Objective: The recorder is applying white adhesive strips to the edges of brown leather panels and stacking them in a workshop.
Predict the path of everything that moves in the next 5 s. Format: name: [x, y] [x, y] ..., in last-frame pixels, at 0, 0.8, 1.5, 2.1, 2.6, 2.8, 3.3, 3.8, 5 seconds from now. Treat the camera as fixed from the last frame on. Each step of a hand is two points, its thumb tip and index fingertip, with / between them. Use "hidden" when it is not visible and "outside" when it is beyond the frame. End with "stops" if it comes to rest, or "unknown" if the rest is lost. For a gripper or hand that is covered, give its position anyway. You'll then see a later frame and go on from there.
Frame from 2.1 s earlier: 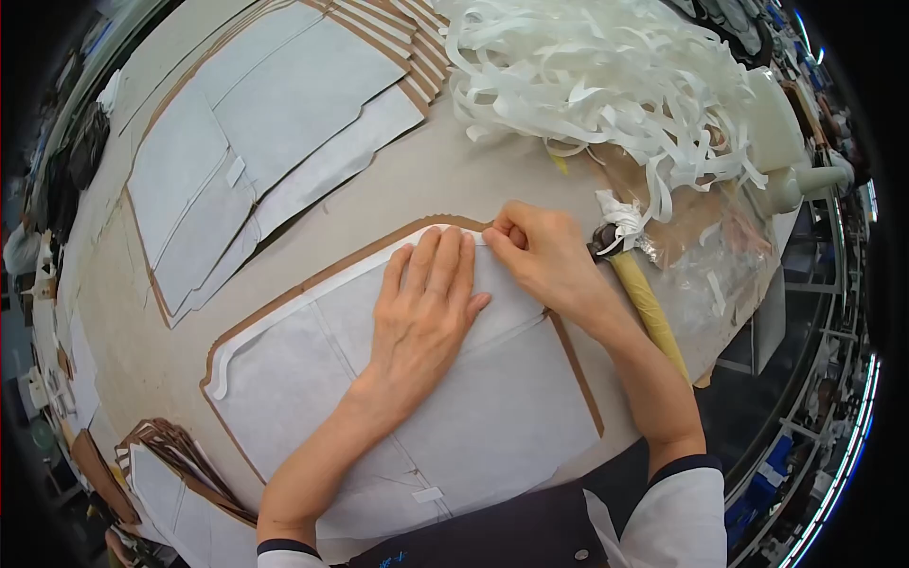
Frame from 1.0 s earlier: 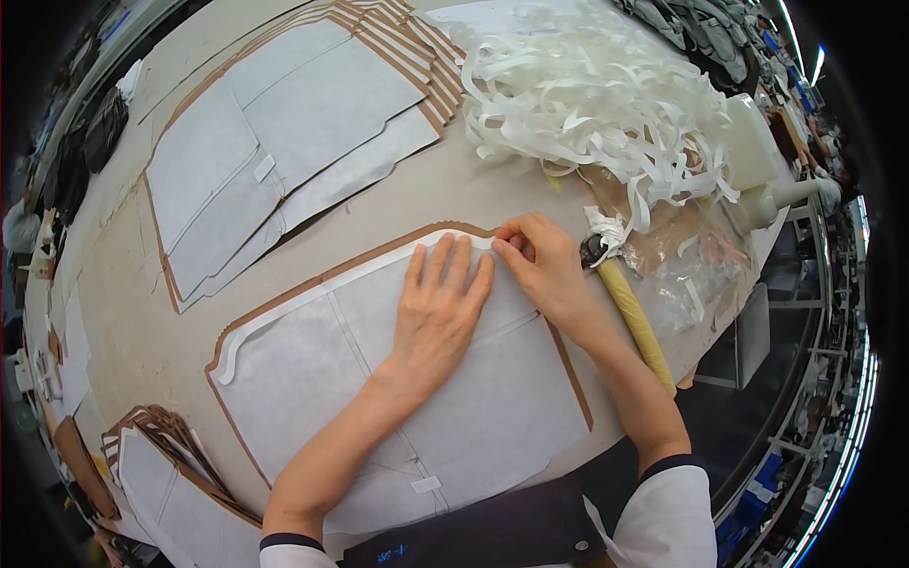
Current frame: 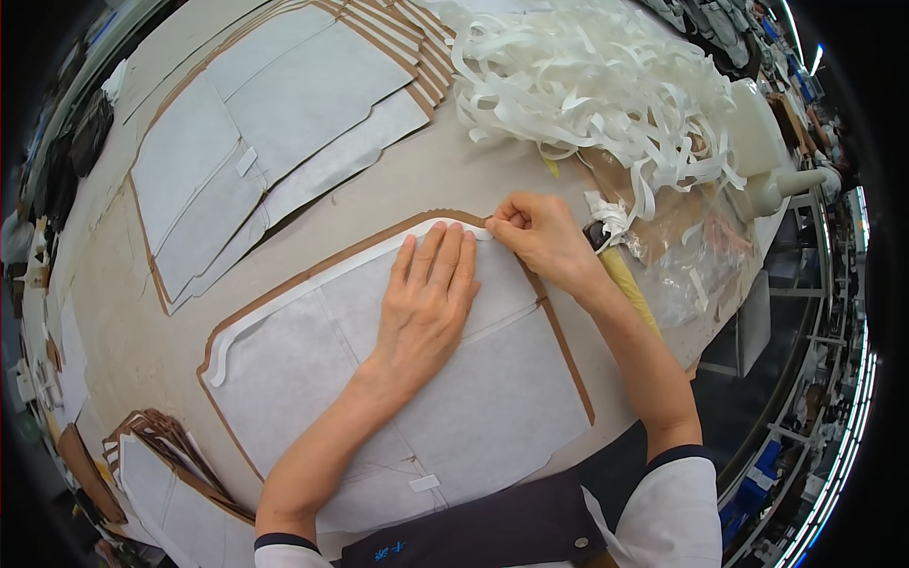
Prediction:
white adhesive strip: [330, 273] [330, 272] [322, 273] [306, 283] [336, 280] [337, 276] [342, 281] [340, 280] [340, 265]
left hand: [466, 286]/[468, 239] [464, 277]/[479, 237] [446, 305]/[429, 257] [260, 333]/[244, 319] [276, 337]/[273, 336] [233, 318]/[245, 320] [227, 334]/[226, 339] [227, 333]/[226, 341] [220, 366]/[228, 377]
right hand: [490, 219]/[502, 227] [533, 220]/[536, 222] [515, 256]/[496, 228] [322, 295]/[302, 293] [366, 299]/[340, 284] [366, 299]/[342, 281] [369, 302]/[329, 282] [370, 300]/[330, 280] [269, 346]/[233, 328]

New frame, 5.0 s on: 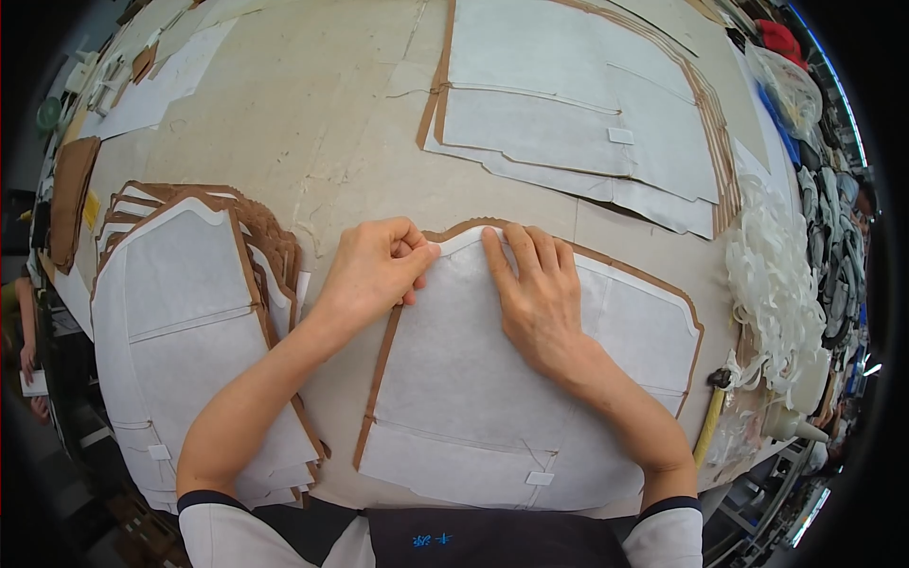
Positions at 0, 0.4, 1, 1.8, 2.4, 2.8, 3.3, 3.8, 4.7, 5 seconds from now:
white-lined brown leather panel: [528, 369] [528, 369] [528, 369] [547, 375] [181, 341] [192, 377] stops
white adhesive strip: [582, 261] [574, 259] [570, 249] [157, 222] [157, 222] [157, 222] [157, 222] [157, 222] [157, 222] hidden
white-lined brown leather panel: [582, 92] [582, 92] [582, 92] [582, 92] [582, 92] [582, 92] [593, 84] hidden [543, 373] [617, 426]
left hand: [436, 247]/[424, 261] [436, 247]/[424, 260] [377, 295]/[370, 294] [432, 395]/[402, 382] [56, 353]/[46, 344] [267, 261]/[265, 234] [580, 217]/[590, 189] [595, 155]/[569, 115] [408, 220]/[401, 216] [642, 266]/[635, 248]
right hand: [506, 275]/[498, 231] [486, 280]/[476, 240] [473, 285]/[443, 243] [673, 383]/[684, 361] [325, 430]/[310, 401] [620, 225]/[620, 222] [630, 152]/[624, 143] unknown

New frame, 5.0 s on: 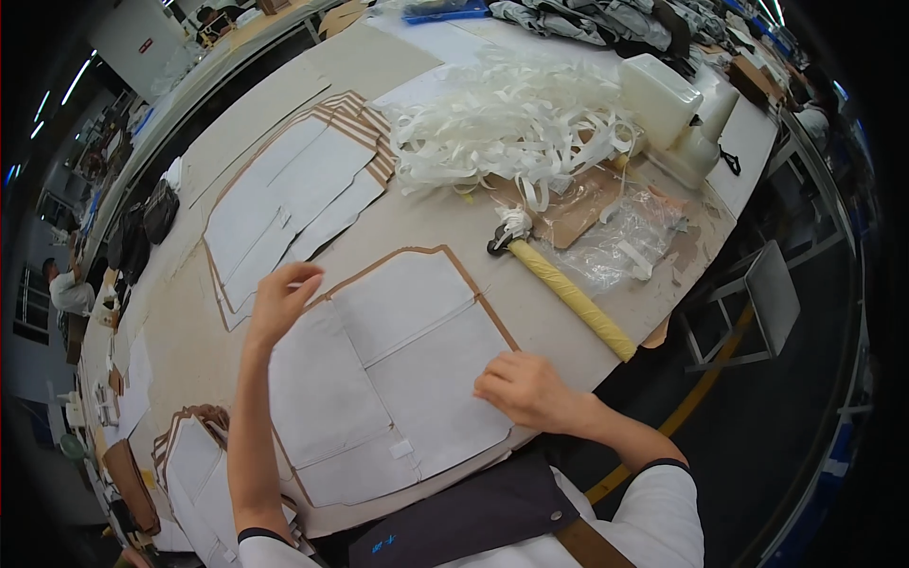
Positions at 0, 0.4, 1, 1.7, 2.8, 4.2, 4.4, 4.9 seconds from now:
white adhesive strip: hidden hidden hidden hidden [503, 105] [620, 97] outside [202, 98]
tangled pile of white strips: [511, 128] [511, 128] [519, 109] [527, 116] [537, 121] [525, 130] [497, 119] [486, 117]
left hand: [318, 280]/[317, 273] [559, 170]/[560, 163] [528, 193]/[533, 177] [597, 180]/[610, 167] [456, 87]/[470, 101] [575, 63]/[582, 52] outside [256, 69]/[264, 55]
right hand: [479, 396]/[489, 390] [575, 249]/[572, 246] [656, 49]/[653, 43] [628, 219]/[633, 211] [580, 131]/[581, 112] [522, 153]/[528, 104] [514, 137]/[525, 93] [547, 114]/[534, 89]

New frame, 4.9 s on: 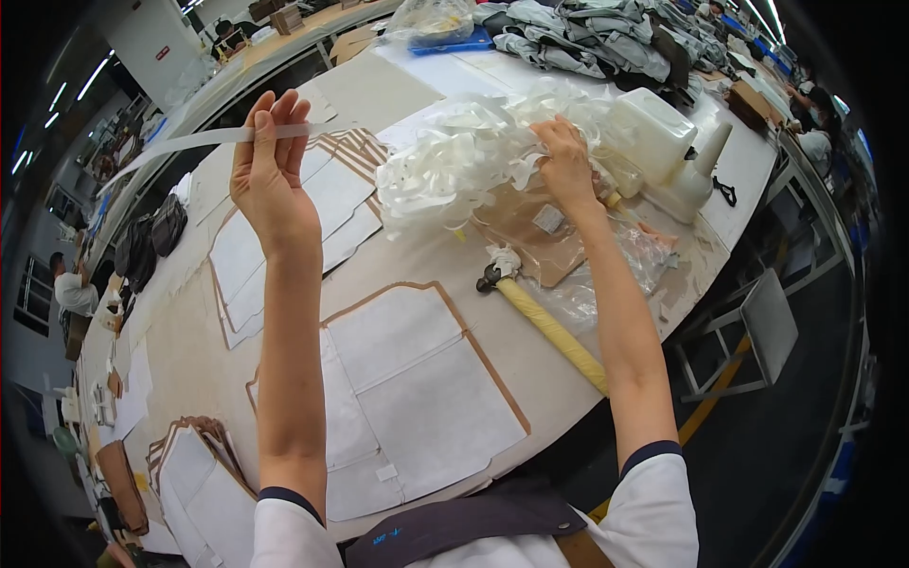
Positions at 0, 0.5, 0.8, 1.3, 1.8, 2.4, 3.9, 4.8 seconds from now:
white adhesive strip: [213, 136] [204, 269] [301, 332] [279, 408] [234, 426] [319, 397] [332, 334] [334, 334]
tangled pile of white strips: [483, 156] [505, 173] [499, 183] stops
left hand: [262, 113]/[271, 97] [223, 260]/[235, 249] [270, 310]/[290, 299] [235, 395]/[256, 378] [228, 416]/[242, 393] [314, 400]/[328, 402] [311, 345]/[306, 355] [313, 345]/[306, 354]
right hand: [542, 153]/[529, 128] [576, 174]/[564, 133] [462, 286]/[448, 236] [356, 412]/[361, 418] [325, 434]/[308, 410] [347, 367]/[337, 363] [349, 321]/[363, 316] [353, 321]/[364, 317]

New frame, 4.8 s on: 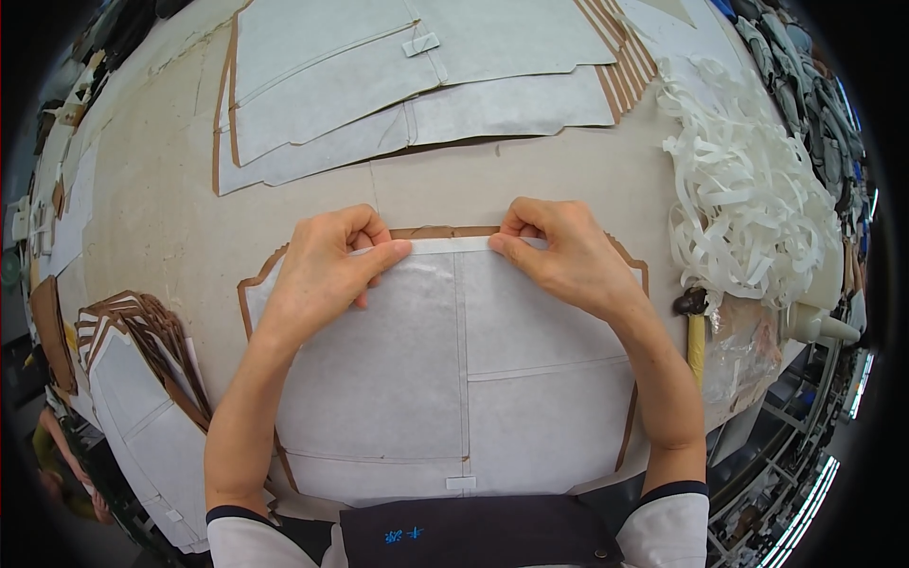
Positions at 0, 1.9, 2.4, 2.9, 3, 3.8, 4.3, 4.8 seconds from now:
white adhesive strip: [452, 246] [497, 242] [476, 243] [477, 244] [482, 243] [486, 243] [480, 240] [488, 247]
left hand: [404, 246]/[380, 257] [460, 291]/[485, 248] [546, 290]/[572, 257] [561, 292]/[589, 252] [568, 292]/[599, 254] [577, 304]/[615, 270] [579, 305]/[614, 272] [461, 295]/[470, 249]
right hand: [499, 243]/[514, 240] [592, 239]/[598, 246] [608, 260]/[617, 263] [616, 264]/[620, 275] [618, 263]/[623, 274] [628, 273]/[630, 284] [650, 288]/[649, 280] [623, 288]/[627, 281]

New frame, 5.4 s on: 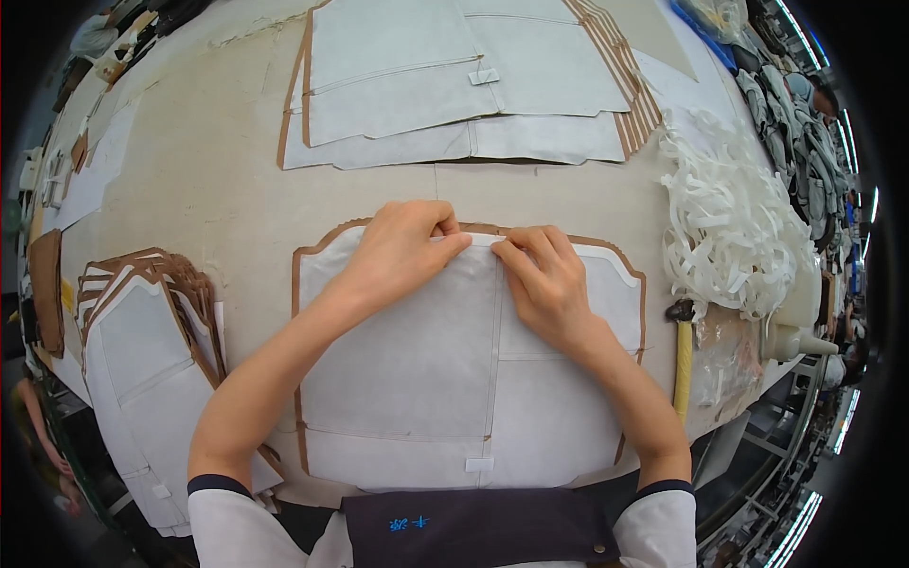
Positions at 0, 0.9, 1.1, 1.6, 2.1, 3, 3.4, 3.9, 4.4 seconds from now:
white-lined brown leather panel: [472, 355] [472, 355] [472, 355] [472, 355] [472, 355] [472, 355] [461, 343] [477, 319] [568, 344]
white adhesive strip: [480, 240] [443, 233] [438, 234] [447, 235] [433, 234] [429, 240] [464, 243] stops
left hand: [461, 240]/[446, 238] [352, 231]/[338, 235] [353, 232]/[337, 237] [351, 238]/[340, 239] [316, 274]/[314, 274] [297, 285]/[287, 280] [296, 379]/[284, 347] [323, 339]/[314, 342] [395, 376]/[391, 360]
right hand: [515, 266]/[506, 250] [521, 288]/[500, 251] [516, 288]/[496, 248] [391, 280]/[366, 241] [401, 275]/[362, 242] [348, 303]/[314, 267] [542, 310]/[550, 266] [639, 337]/[639, 325] [710, 368]/[707, 360]

